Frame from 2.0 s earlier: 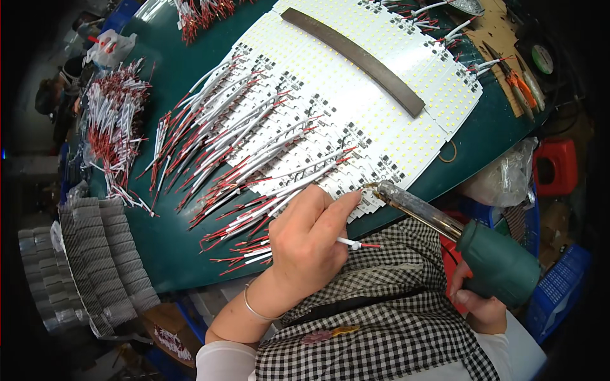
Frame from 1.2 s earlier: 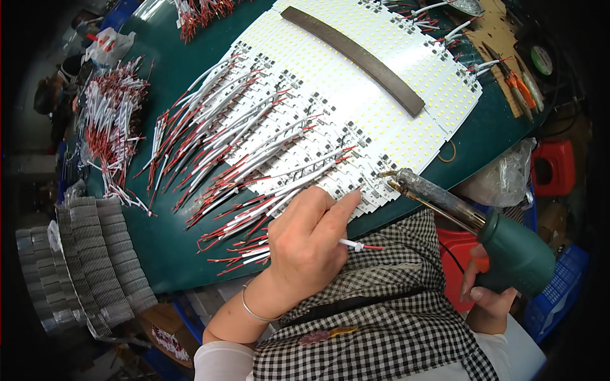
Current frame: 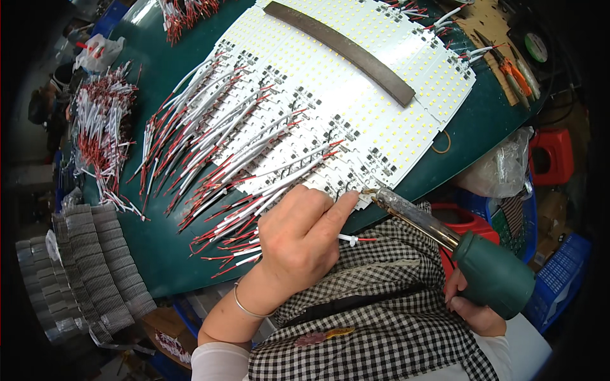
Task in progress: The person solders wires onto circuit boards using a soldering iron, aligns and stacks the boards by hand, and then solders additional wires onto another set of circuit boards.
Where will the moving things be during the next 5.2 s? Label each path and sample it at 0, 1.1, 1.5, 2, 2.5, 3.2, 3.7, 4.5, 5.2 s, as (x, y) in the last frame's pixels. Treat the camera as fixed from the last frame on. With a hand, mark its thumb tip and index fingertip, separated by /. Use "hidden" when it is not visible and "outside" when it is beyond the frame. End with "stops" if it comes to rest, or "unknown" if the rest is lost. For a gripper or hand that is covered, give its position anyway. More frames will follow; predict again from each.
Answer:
green soldering gun: (472, 255) (551, 230) (512, 234) (503, 237) (498, 235) (482, 229) (507, 218) (493, 247) (508, 238)
white wire with red ends: (347, 238) (299, 193) hidden hidden hidden hidden hidden hidden hidden
left hand: (321, 221)/(356, 194) (299, 188)/(308, 165) (341, 197)/(351, 154) (329, 205)/(356, 184) (340, 201)/(355, 184) (341, 196)/(355, 184) (340, 199)/(357, 185) (350, 199)/(363, 189) (351, 200)/(364, 190)
right hand: (444, 302)/(459, 278) (508, 286)/(524, 236) (483, 290)/(490, 240) (472, 299)/(479, 251) (466, 299)/(477, 250) (459, 284)/(470, 238) (482, 276)/(482, 227) (466, 301)/(472, 250) (479, 290)/(485, 246)

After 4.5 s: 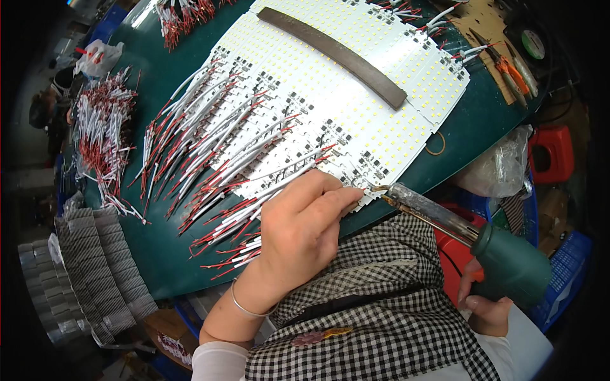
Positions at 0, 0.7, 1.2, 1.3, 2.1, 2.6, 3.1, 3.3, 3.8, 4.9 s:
green soldering gun: (491, 248) (505, 239) (510, 228) (510, 226) (510, 231) (498, 237) (484, 230) (483, 227) (491, 225) (509, 236)
left hand: (345, 201)/(357, 191) (346, 202)/(358, 193) (301, 212)/(302, 176) (283, 211)/(287, 184) (333, 203)/(359, 183) (329, 202)/(356, 174) (336, 200)/(355, 170) (338, 198)/(357, 171) (331, 203)/(357, 177) (332, 195)/(359, 173)
right hand: (463, 302)/(470, 251) (476, 291)/(483, 247) (481, 287)/(489, 234) (476, 292)/(488, 233) (478, 287)/(485, 236) (468, 293)/(476, 243) (454, 297)/(471, 235) (455, 285)/(466, 239) (469, 281)/(479, 222) (481, 292)/(484, 242)

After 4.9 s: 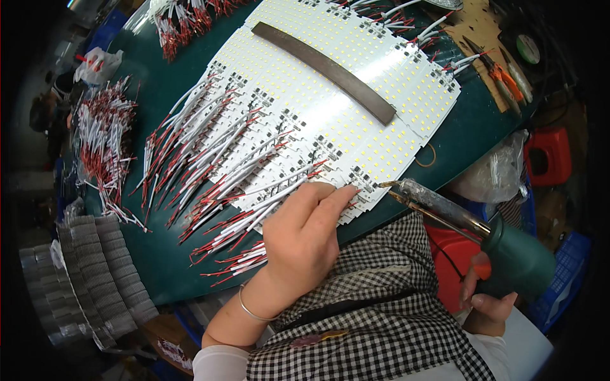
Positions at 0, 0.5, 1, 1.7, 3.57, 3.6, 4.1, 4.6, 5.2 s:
green soldering gun: (500, 243) (484, 251) (498, 245) (558, 211) (498, 1) outside (494, 32) stops
stack of wired LED boards: (318, 116) (318, 116) (318, 116) (318, 116) (318, 116) (318, 116) (318, 116) (309, 105) (284, 118)
left hand: (325, 206)/(350, 185) (327, 212)/(355, 193) (327, 216)/(354, 192) (296, 236)/(309, 219) (303, 230)/(266, 187) (303, 230)/(265, 187) (194, 73)/(191, 65) (245, 68)/(223, 66) (229, 78)/(208, 104)
right hand: (472, 297)/(476, 249) (455, 299)/(464, 250) (458, 305)/(468, 253) (517, 262)/(543, 204) (498, 14)/(487, 25) (494, 8)/(480, 22) (488, 106)/(486, 77) (414, 238)/(393, 166) (399, 250)/(357, 200)

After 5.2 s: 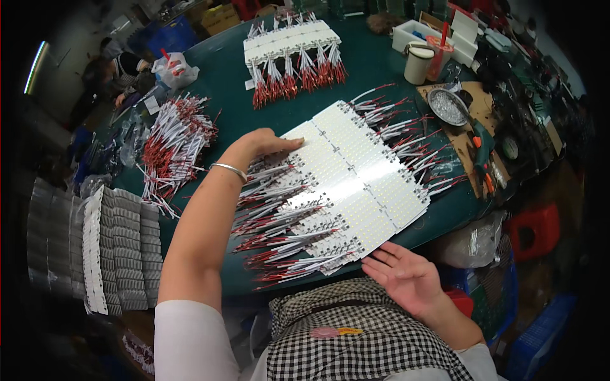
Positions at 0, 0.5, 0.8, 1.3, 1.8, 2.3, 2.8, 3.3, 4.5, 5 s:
stack of wired LED boards: (343, 186) (323, 118) (299, 135) (296, 155) (268, 153) (270, 160) (271, 134) (279, 118) (268, 22) (290, 34)
left hand: (305, 144)/(276, 155) (271, 97)/(229, 69) (222, 168)/(208, 87) (257, 166)/(230, 100) (224, 168)/(215, 86) (221, 168)/(206, 94) (214, 156)/(208, 86) (291, 211)/(281, 183) (221, 39)/(231, 41) (254, 47)/(252, 45)
right hand: (397, 271)/(374, 244) (323, 240)/(314, 216) (369, 143)/(379, 36) (357, 100)/(335, 25) (298, 134)/(295, 30) (286, 139)/(271, 73) (300, 118)/(293, 65) (304, 106)/(310, 53) (312, 12)/(315, 20) (326, 30)/(330, 34)

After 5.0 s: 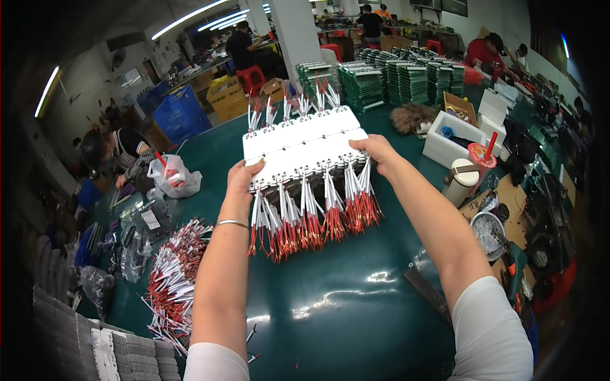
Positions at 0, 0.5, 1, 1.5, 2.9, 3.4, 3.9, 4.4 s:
stack of unwired LED boards: (107, 355) (107, 355) (107, 355) (120, 365) (320, 341) (372, 343) (388, 350) (387, 320)
clear plastic wrap strip: hidden hidden hidden hidden outside (234, 364) (316, 375) hidden
left hand: (262, 162)/(259, 156) (252, 161)/(234, 167) outside/(182, 380) outside outside (229, 349)/(241, 316) (296, 329)/(301, 328) (314, 356)/(334, 327)
right hand: (348, 142)/(350, 143) (349, 140)/(370, 130) (304, 348)/(283, 327) outside outside/(371, 352) outside/(414, 340) outside/(417, 354) outside/(439, 344)

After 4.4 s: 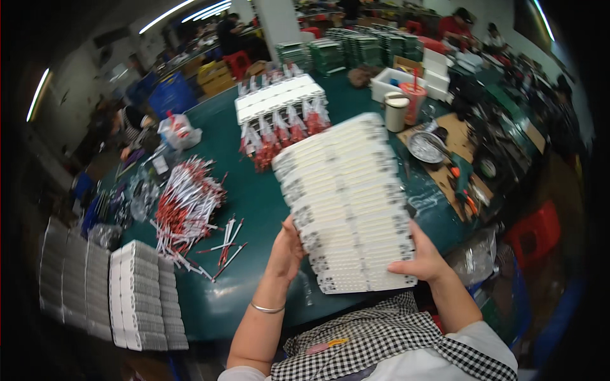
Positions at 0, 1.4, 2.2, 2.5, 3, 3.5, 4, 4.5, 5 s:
stack of unwired LED boards: (348, 208) (255, 248) (264, 237) (245, 234) (275, 241) (311, 237) (321, 247) (335, 249) (338, 251)
clear plastic wrap strip: hidden (488, 183) (490, 247) (472, 259) (474, 252) hidden hidden hidden hidden
dark-handled soldering iron: hidden hidden (503, 163) (503, 163) (510, 159) (518, 156) (526, 152) (509, 110) (520, 125)
left hand: (285, 218)/(304, 209) (277, 233)/(308, 221) (297, 237)/(322, 229) (288, 241)/(312, 230) (289, 241)/(309, 235) (296, 235)/(314, 232) (304, 243)/(304, 238) (322, 251)/(309, 237) (323, 254)/(309, 239)
right hand: (388, 267)/(392, 219) (537, 180)/(544, 171) (472, 256)/(474, 254) (463, 247)/(454, 247) (450, 253)/(456, 244) (507, 214)/(511, 206) (542, 169)/(542, 166) (524, 113)/(525, 113) (539, 138)/(538, 138)

